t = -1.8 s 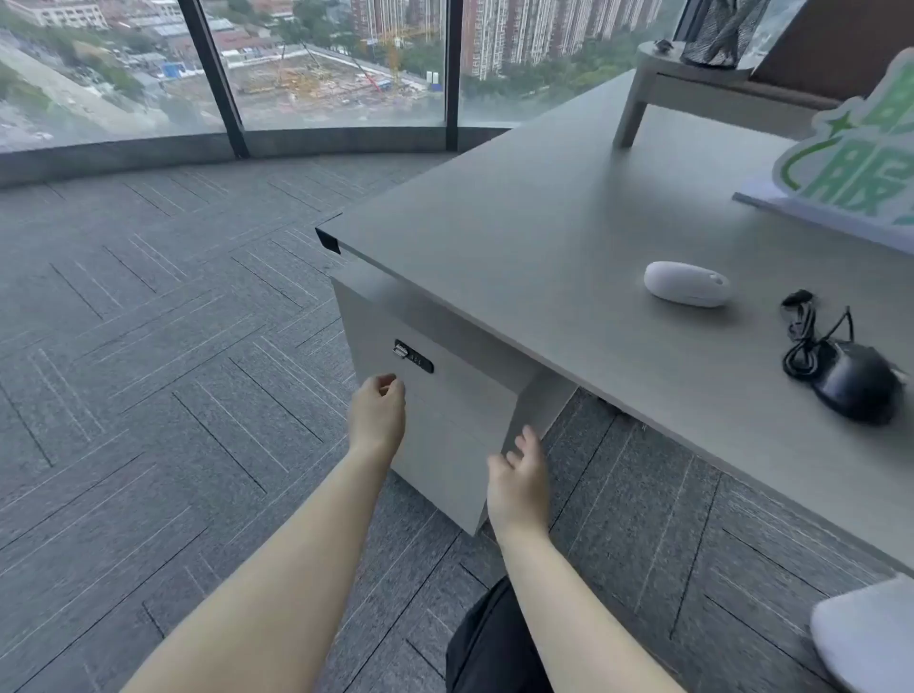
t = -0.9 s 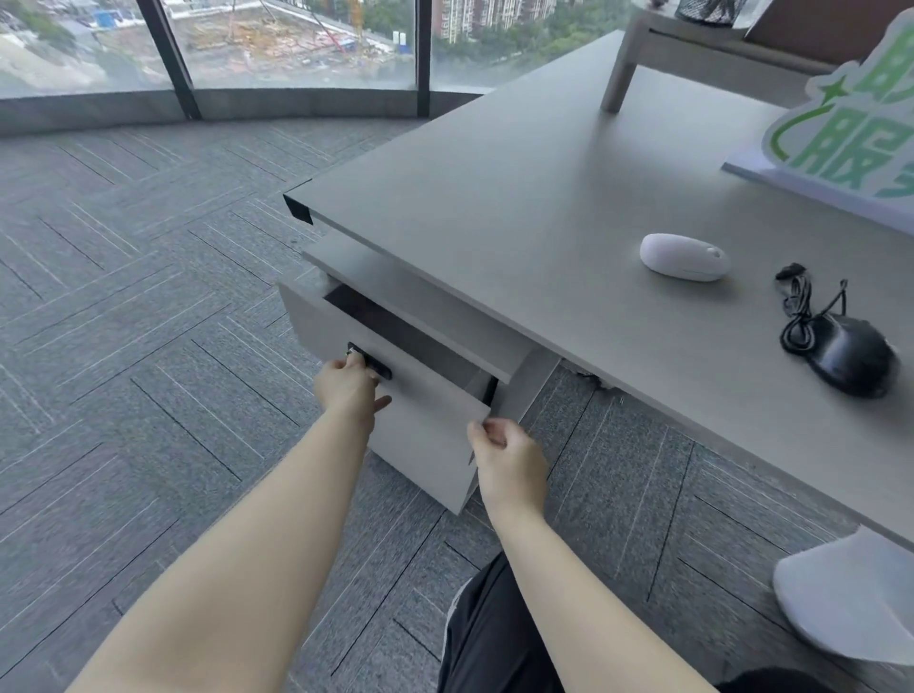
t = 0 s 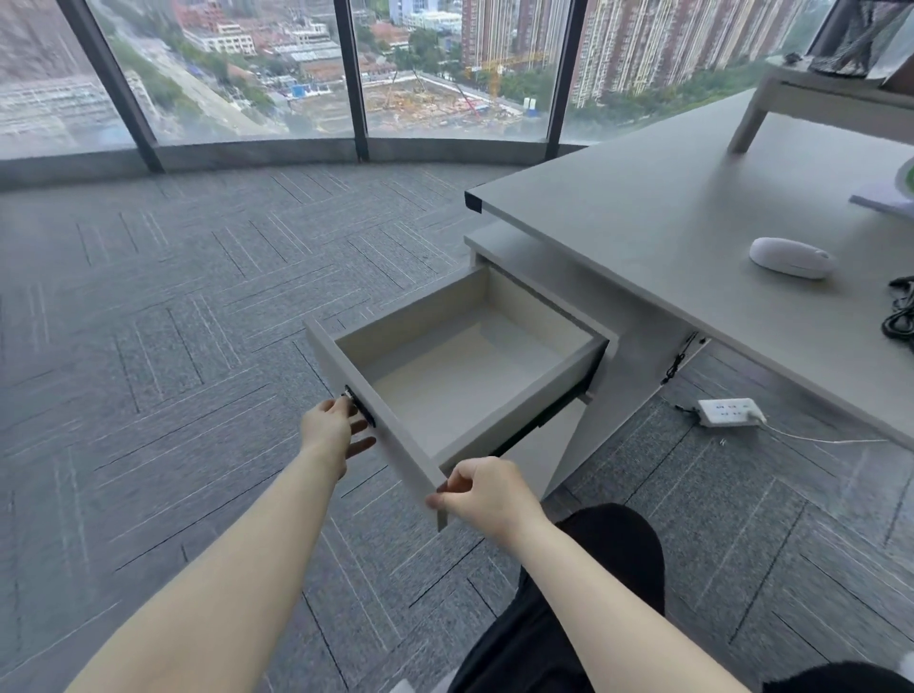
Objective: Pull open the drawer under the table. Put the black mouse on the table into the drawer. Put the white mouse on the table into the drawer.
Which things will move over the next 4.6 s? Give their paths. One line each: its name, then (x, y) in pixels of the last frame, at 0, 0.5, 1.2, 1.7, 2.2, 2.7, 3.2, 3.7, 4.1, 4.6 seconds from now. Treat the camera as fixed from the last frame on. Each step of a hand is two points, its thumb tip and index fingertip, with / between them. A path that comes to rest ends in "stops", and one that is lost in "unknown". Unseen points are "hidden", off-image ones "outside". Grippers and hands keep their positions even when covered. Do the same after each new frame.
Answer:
black wired mouse: outside outside outside outside (896, 183) (488, 306) (430, 360) (464, 395) (466, 384) (466, 384)
black wired mouse: hidden hidden outside outside outside (621, 274) (509, 321) (496, 368) (508, 370) (508, 370)
left hand: (346, 402)/(355, 404) (348, 372)/(340, 373) outside outside outside/(888, 152) (511, 310)/(472, 297) (447, 361)/(413, 363) (465, 373)/(429, 379) (498, 320)/(488, 311) (823, 286)/(822, 242)
right hand: (423, 497)/(450, 503) (481, 436)/(490, 460) outside outside outside (603, 286)/(624, 238) (506, 331)/(513, 302) (491, 387)/(495, 353) (556, 292)/(551, 281) outside

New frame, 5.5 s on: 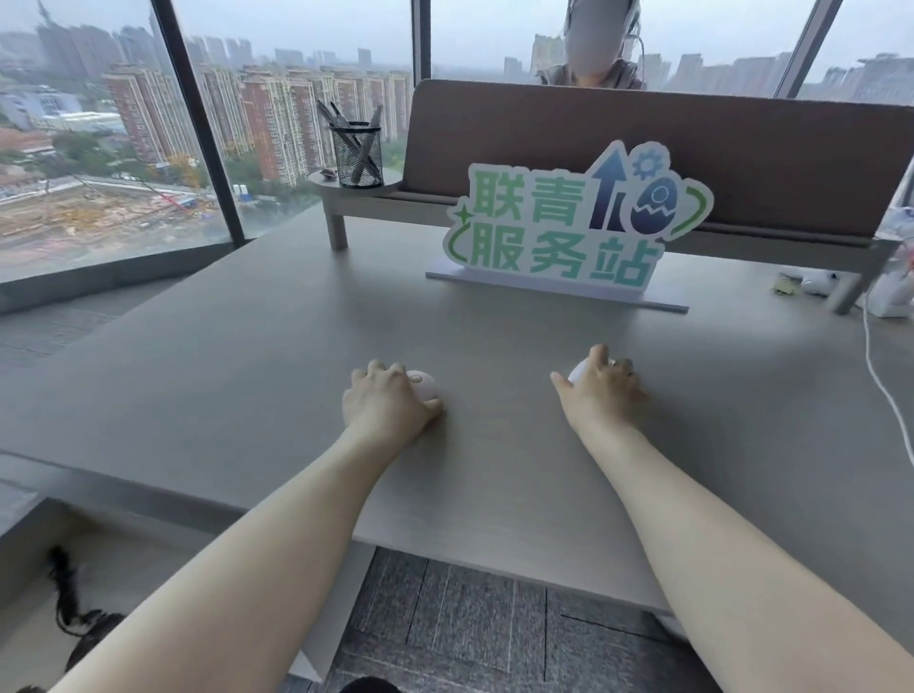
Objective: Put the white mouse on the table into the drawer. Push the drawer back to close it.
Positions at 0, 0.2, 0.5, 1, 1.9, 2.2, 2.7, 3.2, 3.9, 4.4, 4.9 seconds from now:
grey desk drawer: (86, 586) (86, 586) (86, 586) (86, 586) (86, 586) (86, 586) outside outside (102, 573) (145, 522) (145, 519)
white wireless mouse: (411, 386) (399, 392) (229, 430) outside outside outside outside outside hidden hidden hidden
white wireless mouse: (593, 374) (575, 373) (368, 374) outside outside outside outside outside outside hidden hidden
left hand: (434, 396)/(401, 378) (417, 402)/(386, 386) (267, 434)/(230, 415) outside outside outside outside outside (45, 664)/(34, 609) (135, 575)/(123, 538) (151, 568)/(136, 529)
right hand: (561, 374)/(599, 361) (562, 388)/(581, 368) (367, 406)/(377, 369) outside outside outside outside outside (143, 662)/(228, 581) (212, 563)/(254, 528) (221, 558)/(261, 525)

